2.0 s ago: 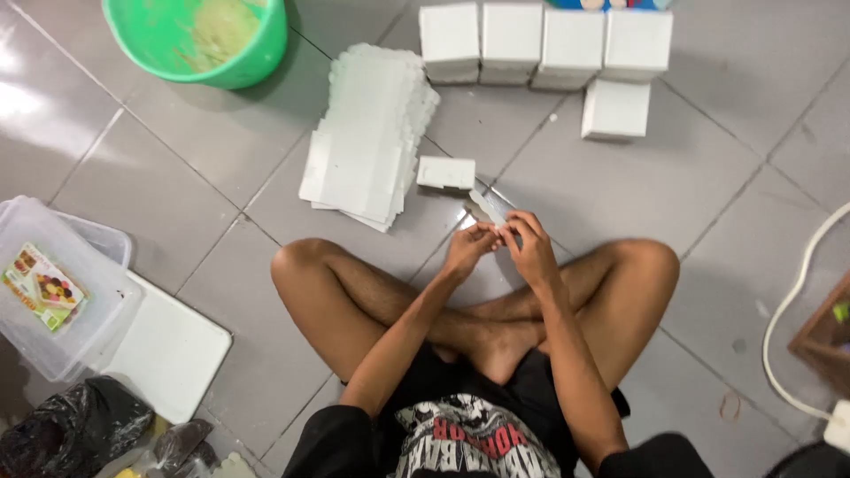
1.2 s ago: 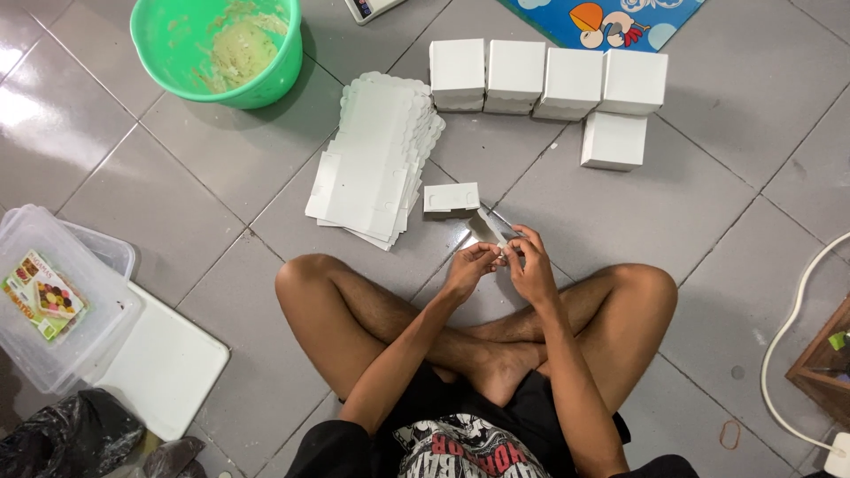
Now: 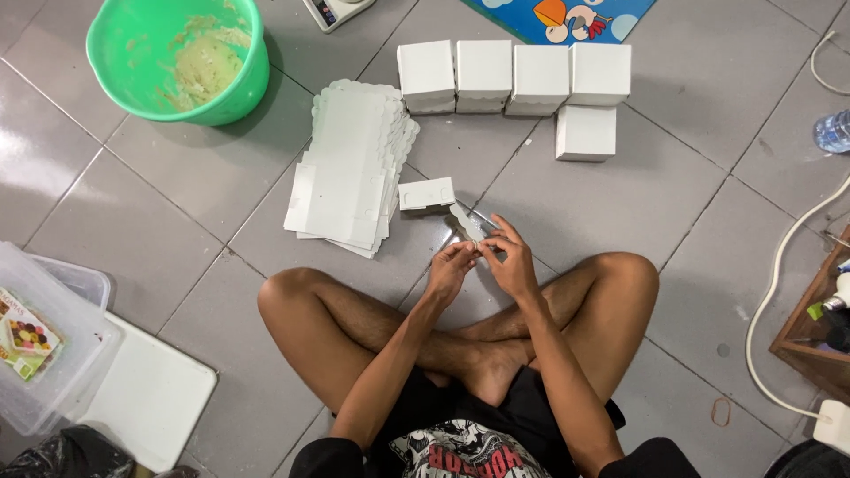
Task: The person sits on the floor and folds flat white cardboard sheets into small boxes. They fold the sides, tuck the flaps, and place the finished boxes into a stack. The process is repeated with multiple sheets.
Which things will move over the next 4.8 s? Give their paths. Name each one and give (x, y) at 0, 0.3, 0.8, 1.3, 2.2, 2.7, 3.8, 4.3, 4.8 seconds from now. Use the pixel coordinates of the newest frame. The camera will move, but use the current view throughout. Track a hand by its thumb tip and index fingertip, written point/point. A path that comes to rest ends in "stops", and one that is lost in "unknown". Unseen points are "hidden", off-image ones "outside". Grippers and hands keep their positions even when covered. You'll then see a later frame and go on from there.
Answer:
small white cardboard box: (445, 210) (444, 203) (433, 219) (427, 215) (475, 198) (462, 184) (489, 218) (484, 237) (473, 229)
left hand: (473, 246)/(474, 243) (475, 249)/(473, 239) (478, 253)/(474, 245) (476, 242)/(457, 239) (446, 197)/(444, 190) (437, 178)/(406, 152) (465, 216)/(472, 203) (462, 259)/(474, 245) (458, 265)/(466, 240)
right hand: (480, 246)/(482, 244) (479, 246)/(479, 242) (477, 256)/(476, 251) (487, 256)/(495, 231) (500, 198)/(519, 170) (483, 160)/(488, 139) (519, 203)/(517, 191) (521, 254)/(510, 237) (508, 249)/(504, 233)

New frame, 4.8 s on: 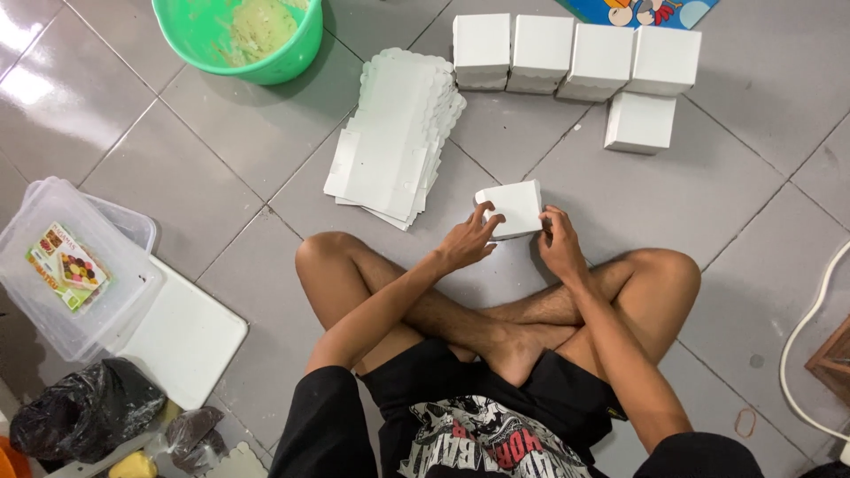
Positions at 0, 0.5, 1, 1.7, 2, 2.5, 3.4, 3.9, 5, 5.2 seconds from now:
small white cardboard box: (510, 210) (520, 195) (499, 202) (509, 199) (510, 201) (516, 192) (506, 196) (500, 194) (571, 118) (578, 118)
left hand: (490, 244)/(501, 219) (497, 216)/(501, 202) (499, 215)/(502, 206) (491, 214)/(486, 201) (491, 218)/(484, 199) (495, 201)/(487, 182) (481, 197)/(492, 200) (478, 197)/(481, 192) (404, 230)/(401, 181) (408, 220)/(404, 173)
right hand: (543, 233)/(541, 216) (526, 228)/(539, 208) (484, 233)/(500, 228) (505, 231)/(496, 219) (511, 222)/(513, 212) (527, 203)/(543, 180) (520, 211)/(523, 194) (523, 207)/(526, 189) (589, 130)/(590, 150) (595, 133)/(594, 153)

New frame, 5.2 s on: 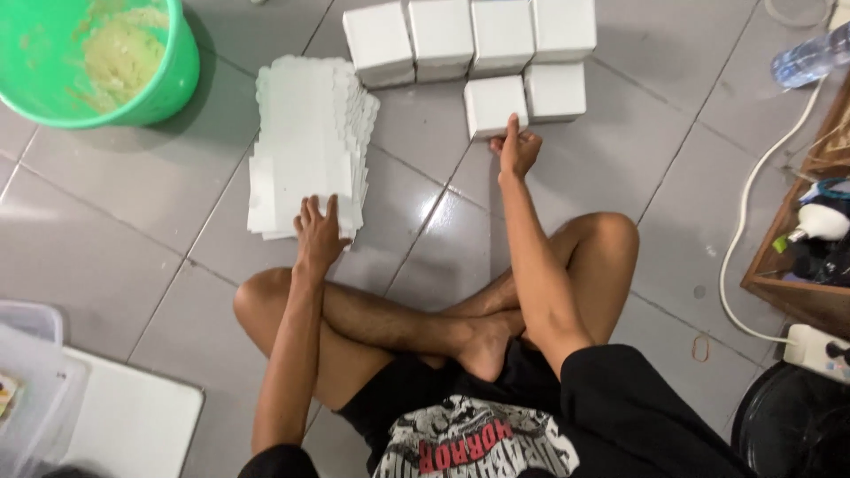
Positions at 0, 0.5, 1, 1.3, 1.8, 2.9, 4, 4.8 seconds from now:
white scalloped cardboard sheet: (305, 147) (305, 148) (288, 146) (276, 153) (413, 225) (449, 215) (446, 224) (426, 226)
left hand: (350, 242)/(333, 195) (352, 234)/(335, 200) (322, 210)/(326, 203) (277, 211)/(284, 203) (352, 175)/(378, 175) (430, 203)/(411, 175) (401, 200)/(412, 174) (400, 198)/(410, 198)
right hand: (515, 115)/(519, 134) (520, 117)/(514, 137) (516, 117)/(510, 134) (503, 148)/(498, 153) (495, 182)/(480, 183) (489, 186)/(485, 191) (474, 199)/(469, 205) (427, 218)/(431, 214)

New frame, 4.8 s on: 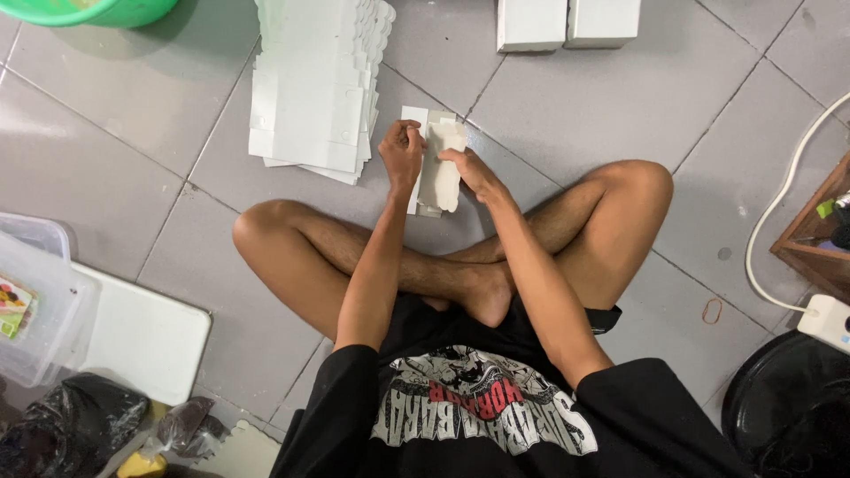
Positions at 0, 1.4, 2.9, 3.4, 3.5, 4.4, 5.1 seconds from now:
white scalloped cardboard sheet: (436, 161) (439, 160) (447, 148) (447, 147) (446, 147) (465, 158) (440, 141)
left hand: (408, 128)/(420, 127) (411, 131)/(415, 127) (491, 167)/(499, 141) (478, 141)/(509, 116) (477, 140)/(509, 114) (396, 181)/(377, 154) (389, 203)/(385, 190)
right hand: (437, 151)/(443, 148) (463, 149)/(467, 153) (511, 148)/(507, 131) (522, 169)/(511, 159) (527, 177)/(511, 171) (544, 128)/(538, 121) (469, 187)/(477, 174)

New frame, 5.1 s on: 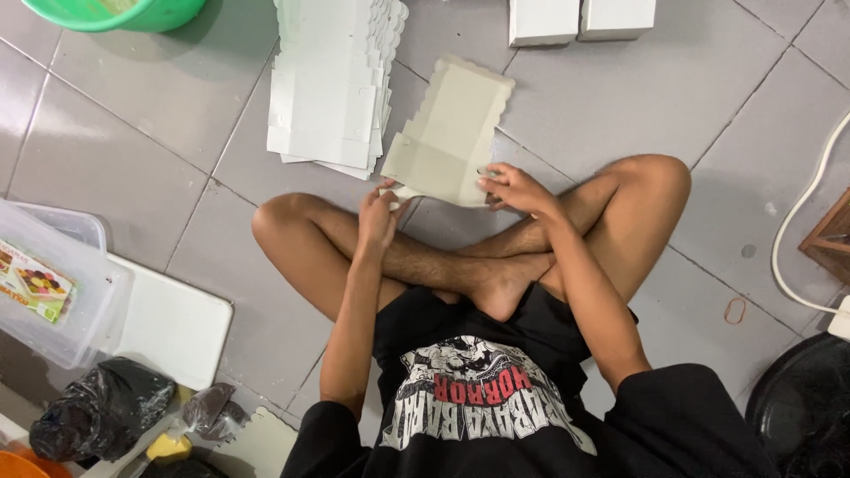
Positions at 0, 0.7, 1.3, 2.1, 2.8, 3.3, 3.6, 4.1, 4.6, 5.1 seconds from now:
white scalloped cardboard sheet: (449, 135) (458, 118) (465, 113) (465, 118) (468, 130) (468, 136) (468, 140) (468, 144) stops
left hand: (398, 196)/(395, 184) (474, 196)/(457, 154) (456, 170)/(467, 144) (434, 153)/(423, 118) (451, 168)/(474, 133) (454, 136)/(424, 106) (458, 130)/(436, 93) (468, 122)/(454, 99) (447, 100)/(433, 66) (472, 93)/(452, 52)
right hand: (477, 181)/(487, 169) (481, 157)/(474, 144) (481, 166)/(475, 143) (455, 177)/(472, 138) (498, 139)/(515, 114) (484, 139)/(490, 119) (492, 129)/(501, 108) (489, 104)/(498, 83) (479, 98)/(483, 81) (470, 91)/(474, 73)

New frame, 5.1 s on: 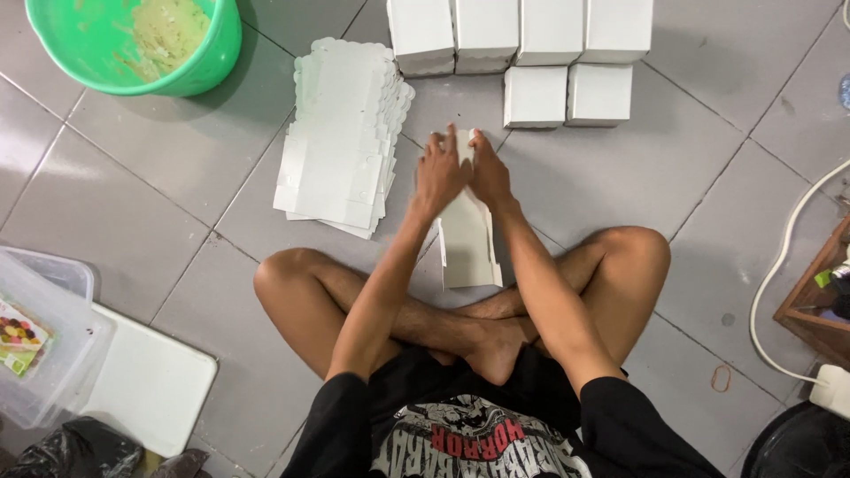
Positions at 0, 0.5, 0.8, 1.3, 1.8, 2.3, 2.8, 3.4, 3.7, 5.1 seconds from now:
white scalloped cardboard sheet: (466, 210) (457, 199) (456, 201) (458, 197) (462, 197) (458, 199) (454, 187) (437, 200) (429, 198) (440, 174)
left hand: (468, 162)/(451, 127) (488, 422)/(523, 415) (508, 366)/(525, 357) (513, 304)/(520, 292) (459, 283)/(453, 266) (482, 291)/(475, 266) (502, 267)/(480, 236) (487, 229)/(485, 219) (489, 222)/(483, 209) (489, 223)/(483, 224)
right hand: (465, 159)/(470, 143) (472, 160)/(481, 129) (497, 202)/(515, 167) (480, 227)/(504, 196) (496, 229)/(503, 230) (497, 238)/(500, 234) (498, 229)/(504, 224) (489, 232)/(491, 232) (488, 227)/(492, 224) (492, 218)/(497, 219)

